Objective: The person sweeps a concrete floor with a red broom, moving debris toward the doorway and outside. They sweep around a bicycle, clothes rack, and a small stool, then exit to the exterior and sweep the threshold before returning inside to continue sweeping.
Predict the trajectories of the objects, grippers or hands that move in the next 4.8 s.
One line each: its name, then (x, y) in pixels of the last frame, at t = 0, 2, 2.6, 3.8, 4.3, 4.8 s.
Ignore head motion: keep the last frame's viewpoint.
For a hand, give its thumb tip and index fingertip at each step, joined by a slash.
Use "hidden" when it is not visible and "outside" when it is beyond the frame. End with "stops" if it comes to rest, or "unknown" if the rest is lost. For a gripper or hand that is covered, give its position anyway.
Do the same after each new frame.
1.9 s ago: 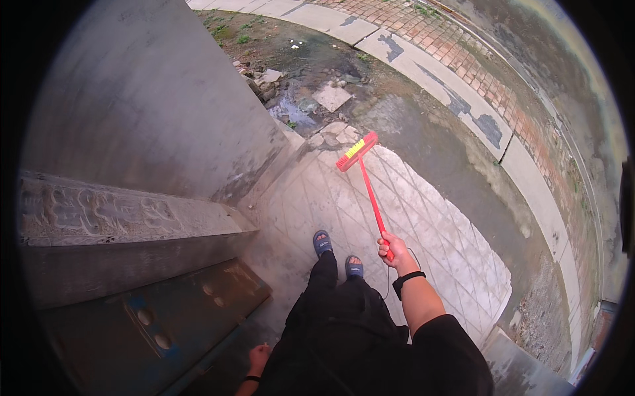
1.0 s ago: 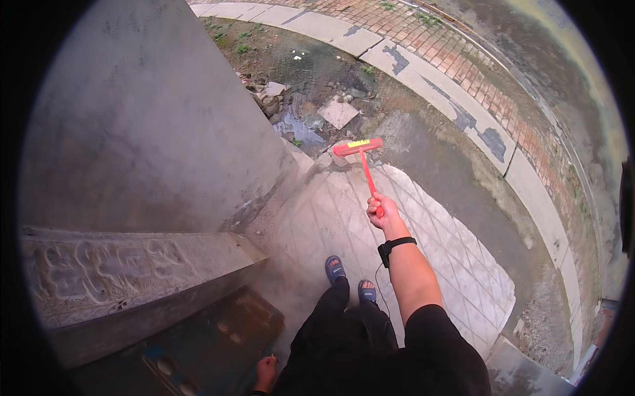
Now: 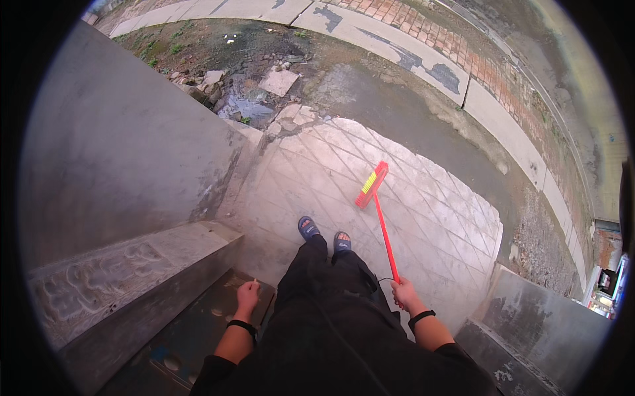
red broom: (380, 214) (374, 247) (395, 235) (349, 210) (334, 207) (305, 159)
cigarette: (255, 281) (292, 328) (282, 327) (289, 351) (292, 354) (290, 363)
left hand: (257, 283)/(257, 285) (295, 330)/(295, 330) (285, 329)/(286, 331) (292, 351)/(295, 352) (294, 354)/(298, 355) (292, 364)/(296, 365)
right hand: (393, 282)/(392, 282) (382, 274)/(381, 277) (401, 288)/(399, 282) (363, 228)/(365, 228) (347, 237)/(347, 237) (327, 217)/(324, 213)

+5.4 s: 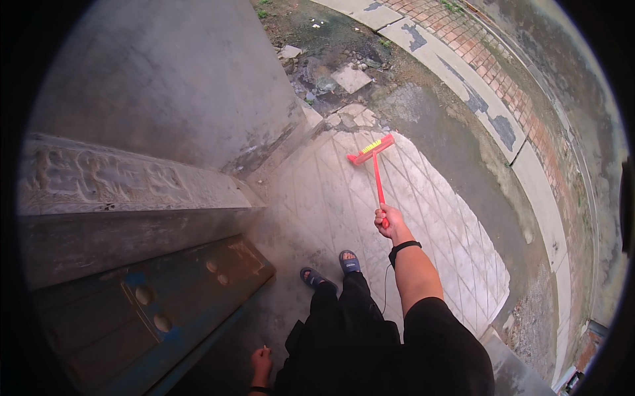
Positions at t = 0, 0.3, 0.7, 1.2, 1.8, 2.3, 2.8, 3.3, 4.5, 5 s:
red broom: (377, 172) (372, 165) (346, 234) (289, 320) (282, 337) (270, 327) (246, 359) (228, 380) outside outside
cigarette: (265, 347) (269, 355) (284, 368) (307, 386) outside outside outside outside outside outside
left hand: (267, 348)/(270, 352) (271, 356)/(274, 358) (277, 362)/(280, 364) (296, 392)/(299, 390) outside outside outside outside outside outside
right hand: (382, 204)/(382, 207) (368, 228)/(369, 231) (365, 285)/(367, 287) (333, 344)/(336, 345) (320, 342)/(325, 344) (302, 336)/(306, 334) (249, 356)/(251, 354) (231, 382)/(232, 380) outside outside

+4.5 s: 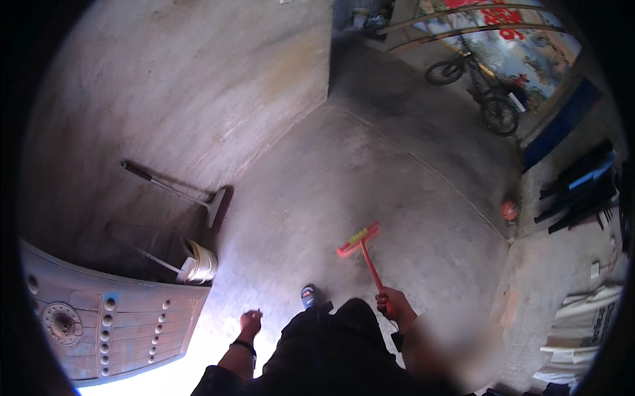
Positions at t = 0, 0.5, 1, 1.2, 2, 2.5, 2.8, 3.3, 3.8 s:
red broom: (368, 259) (322, 189) (295, 153) (282, 142) (303, 108) (380, 101) (396, 105) (402, 98) (405, 62)
cigarette: (258, 311) (249, 276) (237, 221) (233, 210) (281, 35) (366, 13) (375, 10) (382, 2) outside
left hand: (261, 314)/(260, 315) (253, 278)/(253, 280) (240, 221)/(241, 226) (235, 209)/(236, 214) (283, 37)/(285, 36) (370, 11)/(373, 10) (377, 8)/(380, 7) (384, 0)/(386, 0) outside
right hand: (381, 291)/(382, 291) (345, 217)/(343, 215) (309, 164)/(310, 164) (297, 153)/(299, 153) (320, 120)/(319, 120) (380, 110)/(381, 111) (394, 111)/(395, 111) (406, 99)/(406, 98) (407, 62)/(407, 61)

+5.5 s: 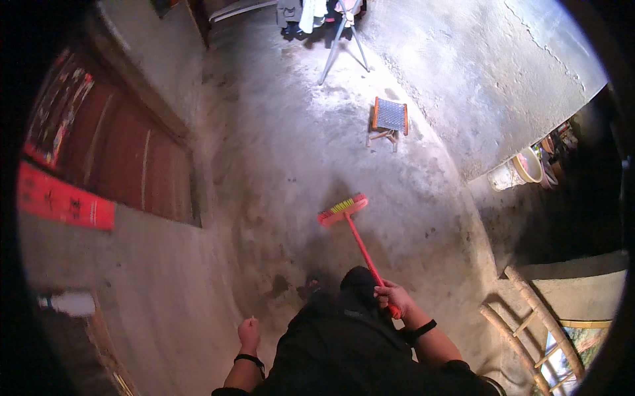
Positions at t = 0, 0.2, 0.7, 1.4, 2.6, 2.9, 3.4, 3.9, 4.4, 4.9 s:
red broom: (357, 238) (346, 185) (339, 101) (344, 57) (350, 32) (353, 30) (355, 37) stops
cigarette: (252, 319) (244, 261) (244, 185) (252, 80) (277, 37) (271, 35) (262, 32) (259, 40) (263, 38) (270, 36)
left hand: (255, 320)/(254, 325) (246, 263)/(245, 269) (247, 183)/(247, 189) (254, 79)/(252, 84) (279, 36)/(277, 39) (276, 37)/(273, 38) (266, 33)/(262, 35) (260, 38)/(257, 40) (265, 38)/(262, 40) (272, 34)/(270, 37)
right hand: (378, 288)/(375, 282) (366, 232)/(363, 228) (355, 125)/(352, 126) (344, 69)/(344, 71) (346, 43)/(347, 45) (345, 41)/(346, 43) (345, 42)/(347, 44) (341, 43)/(345, 45) stops

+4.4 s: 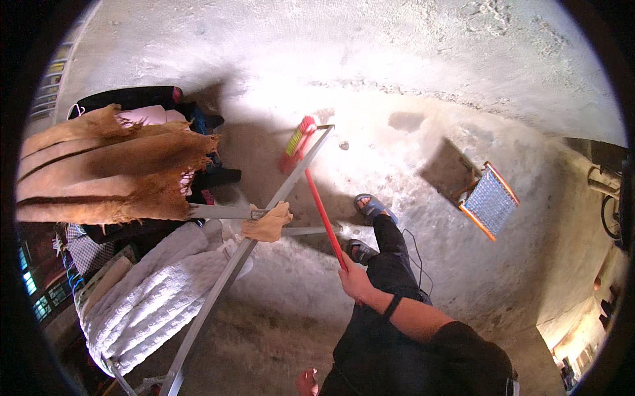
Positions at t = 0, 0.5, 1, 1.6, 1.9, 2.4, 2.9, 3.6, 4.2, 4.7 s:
red broom: (312, 184) (312, 184) (317, 212) (441, 210) (409, 219) (345, 226) (412, 216) (319, 220) (456, 202) (452, 180)
cigarette: (314, 372) (303, 361) (298, 355) (316, 352) (319, 351) (314, 356) (320, 350) (329, 375) (327, 345) (322, 344)
left hand: (313, 371)/(312, 370) (300, 360)/(304, 360) (294, 354)/(298, 354) (314, 352)/(316, 353) (317, 351)/(319, 352) (314, 356)/(315, 356) (319, 351)/(319, 350) (327, 373)/(330, 375) (325, 345)/(327, 344) (321, 344)/(323, 343)
right hand: (341, 269)/(343, 249) (333, 252)/(333, 237) (348, 271)/(344, 255) (454, 276)/(451, 262) (448, 276)/(442, 265) (402, 254)/(393, 248) (464, 271)/(459, 257) (377, 238)/(373, 235) (512, 254)/(508, 244) (509, 223)/(501, 215)

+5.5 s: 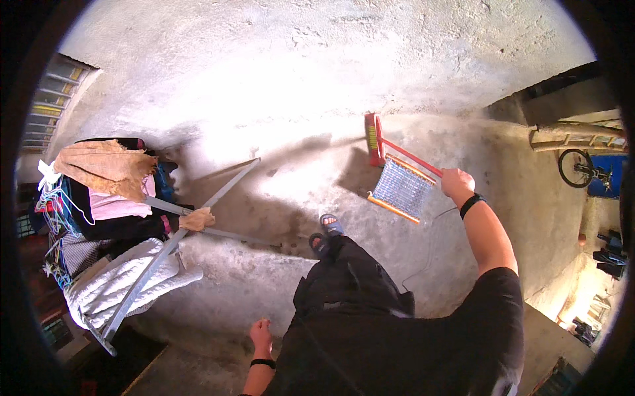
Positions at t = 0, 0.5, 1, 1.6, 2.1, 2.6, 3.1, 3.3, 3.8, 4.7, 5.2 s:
red broom: (399, 149) (383, 155) (454, 155) (462, 159) (489, 164) (485, 162) (502, 162) (496, 165) (500, 169) (501, 163) (527, 164)
cigarette: (268, 322) (294, 321) (340, 317) (350, 300) (399, 294) (406, 285) (412, 283) (413, 282) (412, 271) (426, 212) (466, 209)
left hand: (265, 319)/(268, 321) (292, 318)/(295, 320) (337, 313)/(338, 317) (350, 298)/(349, 304) (401, 292)/(396, 297) (408, 283)/(402, 288) (414, 281)/(410, 285) (415, 280)/(411, 283) (415, 267)/(409, 272) (431, 213)/(424, 219) (469, 208)/(464, 214)
right hand: (448, 180)/(446, 177) (441, 183)/(438, 181) (489, 189)/(486, 190) (496, 203)/(493, 199) (512, 204)/(508, 201) (510, 199)/(505, 196) (518, 204)/(515, 202) (513, 215)/(510, 211) (519, 207)/(515, 205) (519, 200)/(516, 196) (541, 199)/(538, 199)

